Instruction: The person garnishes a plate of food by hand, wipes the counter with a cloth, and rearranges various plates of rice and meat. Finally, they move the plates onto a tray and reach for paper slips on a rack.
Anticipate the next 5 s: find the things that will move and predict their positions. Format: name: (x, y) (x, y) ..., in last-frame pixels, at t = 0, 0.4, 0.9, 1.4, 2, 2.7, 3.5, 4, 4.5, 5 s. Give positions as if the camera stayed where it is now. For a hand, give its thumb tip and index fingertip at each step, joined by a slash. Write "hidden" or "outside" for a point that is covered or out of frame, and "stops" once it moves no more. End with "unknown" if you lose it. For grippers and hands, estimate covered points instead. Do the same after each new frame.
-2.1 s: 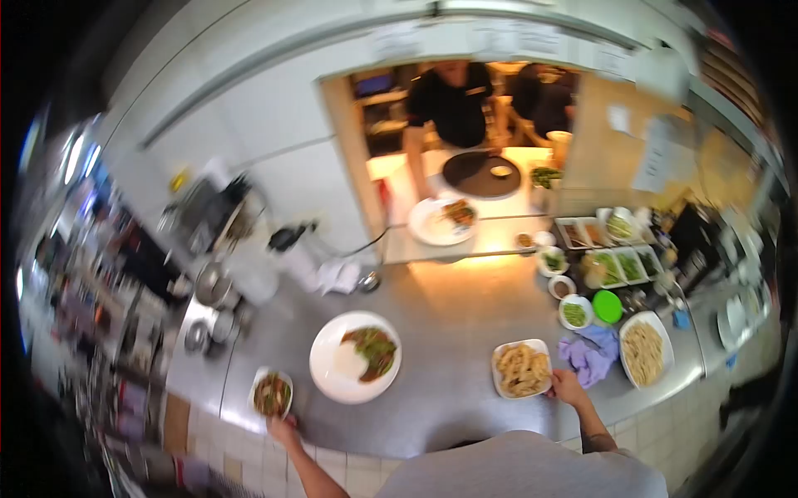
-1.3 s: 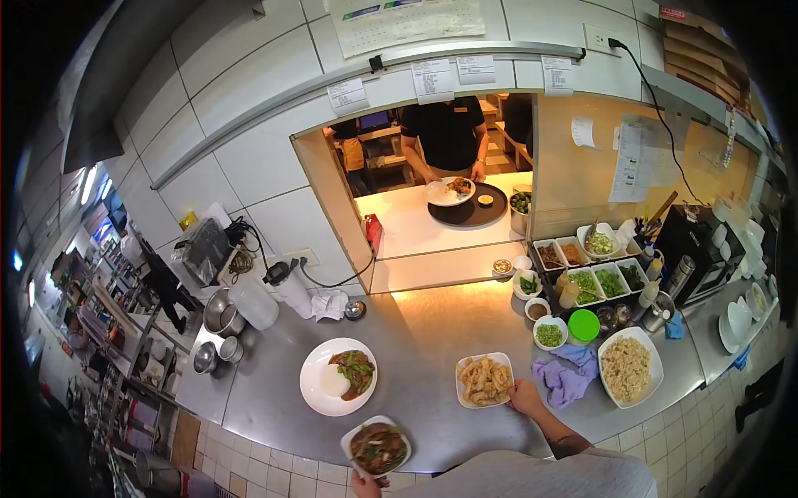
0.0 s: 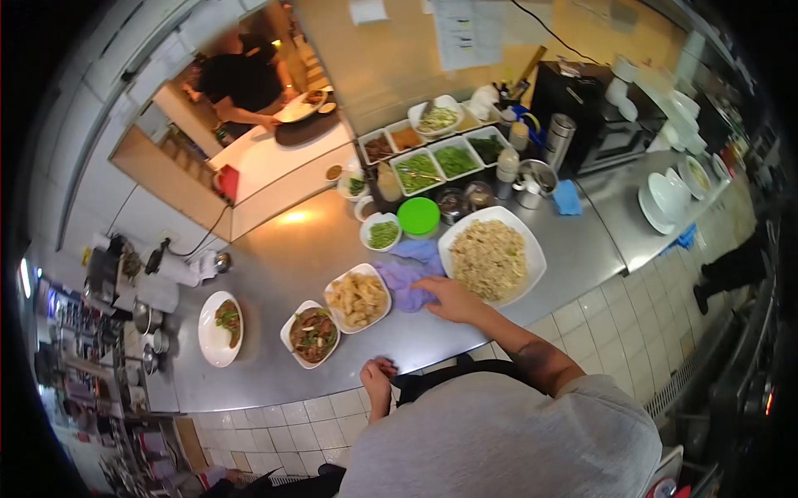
square white bowl of beef and pepper stir-fry: (312, 335) (312, 335) (312, 335) (312, 335) (312, 334) (349, 363) stops
small metal tongs: hidden hidden hidden hidden hidden (538, 184) (356, 335) (358, 350) (361, 357) (338, 354)
left hand: (370, 360)/(387, 365) (419, 317)/(422, 311) (412, 324)/(423, 324) (367, 382)/(367, 377) (303, 359)/(318, 365) (363, 388)/(378, 391) stops
right hand: (432, 297)/(422, 284) (537, 245)/(540, 230) (546, 220)/(545, 200) (545, 180)/(549, 179) (550, 165)/(550, 167) (558, 175)/(560, 174) (369, 334)/(372, 327) (370, 346)/(373, 339) (373, 343)/(368, 337) (346, 345)/(345, 336)

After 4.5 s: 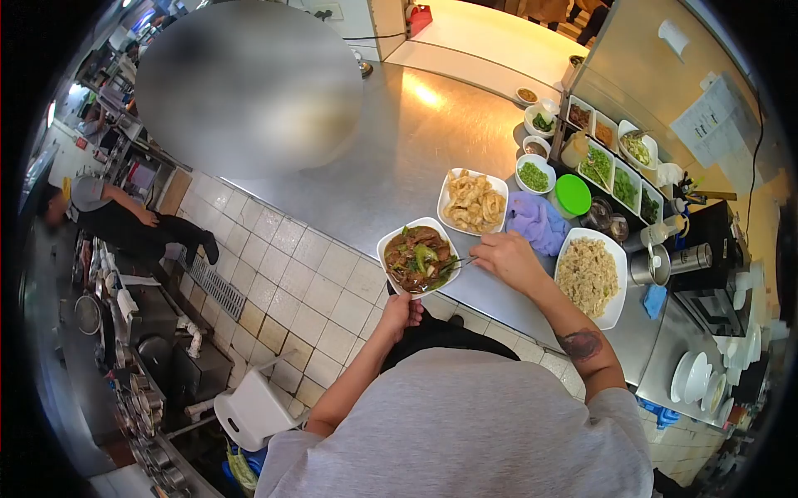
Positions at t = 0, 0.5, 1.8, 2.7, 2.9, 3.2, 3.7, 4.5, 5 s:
square white bowl of beef and pepper stir-fry: (419, 258) (418, 256) (423, 258) (420, 264) (420, 266) (419, 267) (420, 266) (418, 261) (457, 279)
purple cloth: (535, 222) (535, 222) (535, 222) (526, 229) (523, 226) (520, 227) (518, 229) (502, 250) (496, 229)
small metal tongs: (454, 265) (437, 242) hidden hidden hidden hidden hidden hidden hidden
left hand: (409, 293)/(418, 302) (407, 290)/(419, 302) (413, 294)/(423, 299) (402, 295)/(406, 307) (397, 293)/(400, 306) (397, 292)/(402, 304) (402, 296)/(406, 306) (407, 298)/(413, 307) (429, 311)/(429, 324)
right hand: (479, 264)/(480, 255) (455, 242)/(457, 233) (560, 227)/(560, 228) (463, 250)/(460, 244) (454, 245)/(448, 242) (457, 261)/(452, 257) (464, 270)/(457, 267) (488, 257)/(483, 246) (504, 223)/(499, 209)

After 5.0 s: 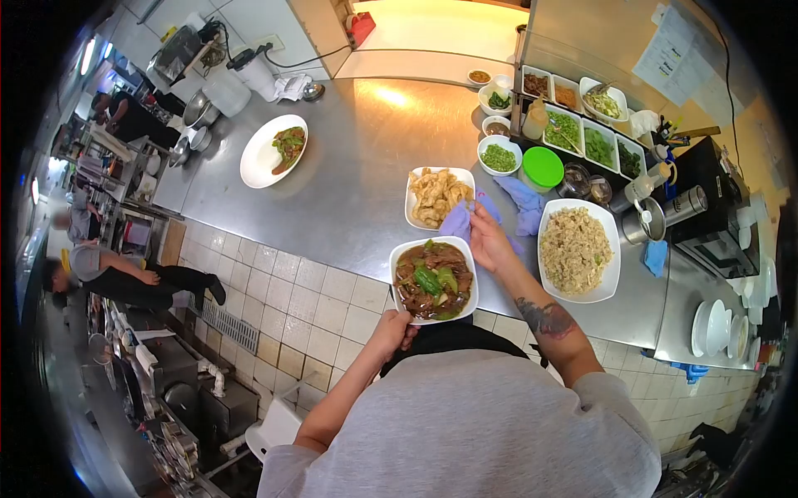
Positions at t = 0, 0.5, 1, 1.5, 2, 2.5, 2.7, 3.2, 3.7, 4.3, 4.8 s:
square white bowl of beef and pepper stir-fry: (433, 280) (478, 286) (365, 201) (397, 135) (409, 111) stops
square white bowl of golden fried pieces: (440, 198) (440, 198) (440, 198) (440, 198) (432, 169) (429, 158) stops
large square white plate of fried rice: (577, 250) (577, 250) (577, 250) (577, 250) (577, 250) (577, 250) (577, 250) (577, 255) (413, 241) (345, 207) (350, 195)
purple cloth: (468, 220) (496, 219) (491, 224) (503, 206) stops
left hand: (412, 317)/(414, 329) (441, 308)/(437, 322) (349, 228)/(350, 239) (393, 152)/(396, 158) (405, 114)/(407, 132) (507, 238)/(505, 220) (543, 277)/(534, 258) (540, 278)/(546, 256) (388, 295)/(390, 268) (339, 249)/(341, 231) (354, 236)/(369, 249)
right hand: (470, 214)/(463, 201) (515, 202)/(503, 186) (494, 254)/(494, 239) (481, 232)/(492, 214) (437, 199)/(441, 187) (489, 280)/(487, 258) (565, 355)/(568, 335) (579, 386)/(586, 367) (566, 354)/(568, 335) (542, 329)/(539, 308) (549, 339)/(549, 321)

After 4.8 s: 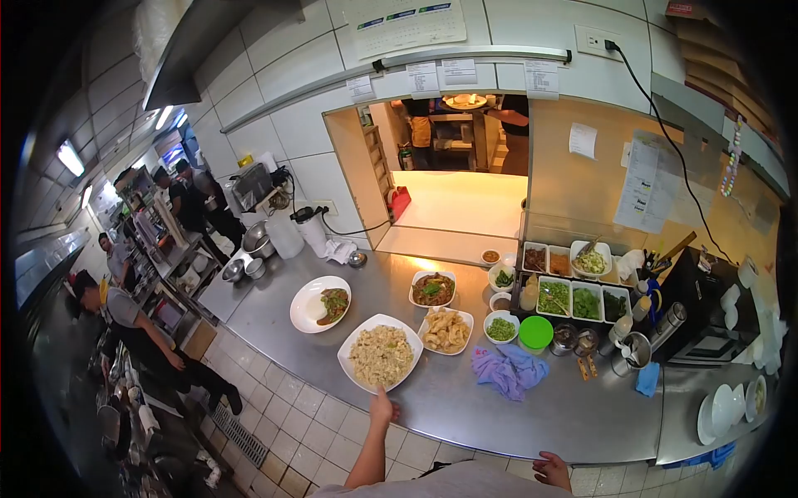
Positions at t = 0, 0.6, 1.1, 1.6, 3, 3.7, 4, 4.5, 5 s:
square white bowl of golden fried pieces: (445, 330) (445, 330) (445, 330) (445, 330) (445, 330) (445, 330) (445, 330) (445, 330) (443, 303)
large square white plate of fried rice: (380, 355) (380, 354) (380, 354) (380, 354) (380, 354) (380, 354) (380, 354) (379, 351) (382, 310)
wooden clothespin: hidden hidden hidden hidden hidden (459, 398) (409, 356) (405, 266) (405, 266)
left hand: (381, 386)/(391, 398) (453, 409)/(456, 415) (417, 414)/(413, 410) (422, 454)/(415, 432) (471, 471)/(472, 451) (409, 449)/(402, 437) (376, 411)/(370, 402) (365, 385)/(367, 379) (356, 332)/(362, 331)
right hand: (541, 468)/(541, 455) (542, 464)/(542, 450) (499, 437)/(495, 427) (581, 413)/(579, 410) (552, 479)/(546, 480) (471, 408)/(471, 401) (422, 361)/(419, 359) (462, 356)/(463, 351) (457, 321)/(458, 315)

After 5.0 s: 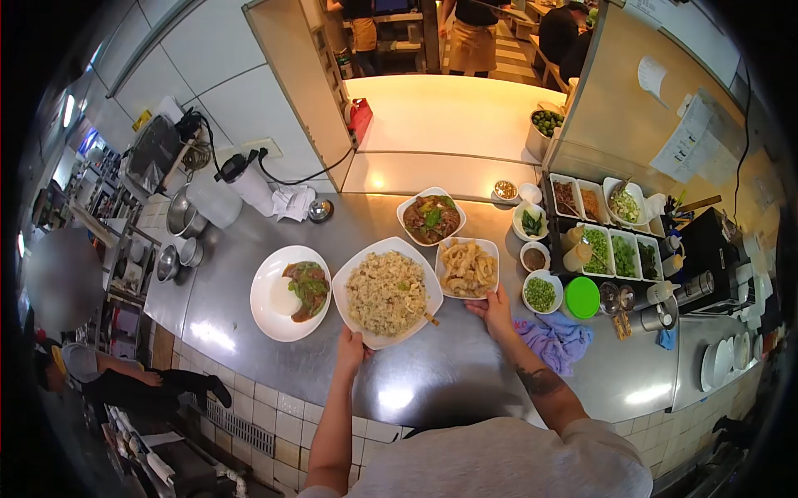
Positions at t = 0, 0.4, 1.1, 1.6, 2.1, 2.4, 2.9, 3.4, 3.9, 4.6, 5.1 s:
square white bowl of golden fried pieces: (468, 268) (469, 217) (482, 59) stops
large square white plate of fried rice: (387, 293) (389, 249) (394, 219) stops
round white plate of rice and meat: (291, 293) (291, 293) (291, 293) (291, 293) (283, 300) (329, 335) (447, 381) (466, 373) (470, 369) stops
purple cloth: (552, 342) (552, 342) (552, 342) (552, 342) (552, 342) (552, 342) (552, 342) (552, 342) (552, 342) (593, 351) (593, 362)
left hand: (358, 332)/(364, 327) (355, 284)/(360, 282) (359, 267)/(366, 273) (333, 350)/(328, 346) (277, 343)/(283, 339) (292, 373)/(299, 370) (380, 378)/(383, 369) (434, 282)/(450, 295) (392, 384)/(412, 395) (409, 401)/(410, 405) (283, 401)/(286, 404)
right hand: (489, 290)/(485, 280) (484, 245)/(479, 237) (468, 254)/(475, 245) (443, 385)/(437, 356) (443, 389)/(439, 359) (448, 376)/(450, 347) (508, 345)/(501, 337) (456, 293)/(456, 291) (547, 363)/(531, 377) (652, 328)/(655, 328) (622, 388)/(625, 393)

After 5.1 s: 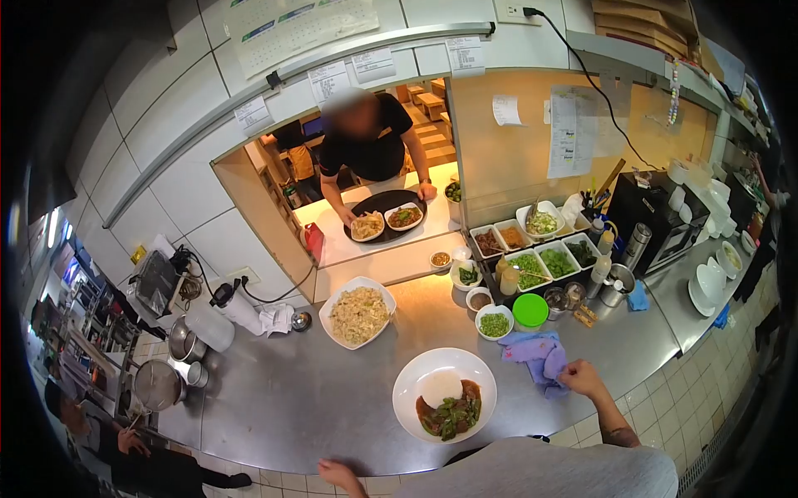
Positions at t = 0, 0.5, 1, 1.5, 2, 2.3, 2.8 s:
round white plate of rice and meat: (444, 396) (445, 395) (445, 391) (443, 391) (448, 405) (439, 410) (422, 419)
purple cloth: (537, 361) (523, 366) (522, 356) (518, 351) (455, 337) (447, 344) (474, 387)
left hand: (324, 457)/(327, 458) (397, 422)/(405, 421) (395, 398)/(398, 402) (401, 368)/(401, 371) (417, 374)/(416, 379) (394, 393)/(394, 396) (375, 435)/(380, 440)
right hand: (561, 375)/(566, 377) (500, 393)/(498, 391) (481, 356)/(473, 353) (458, 345)/(453, 345) (417, 366)/(416, 366) (444, 362)/(441, 368) (494, 403)/(487, 409)

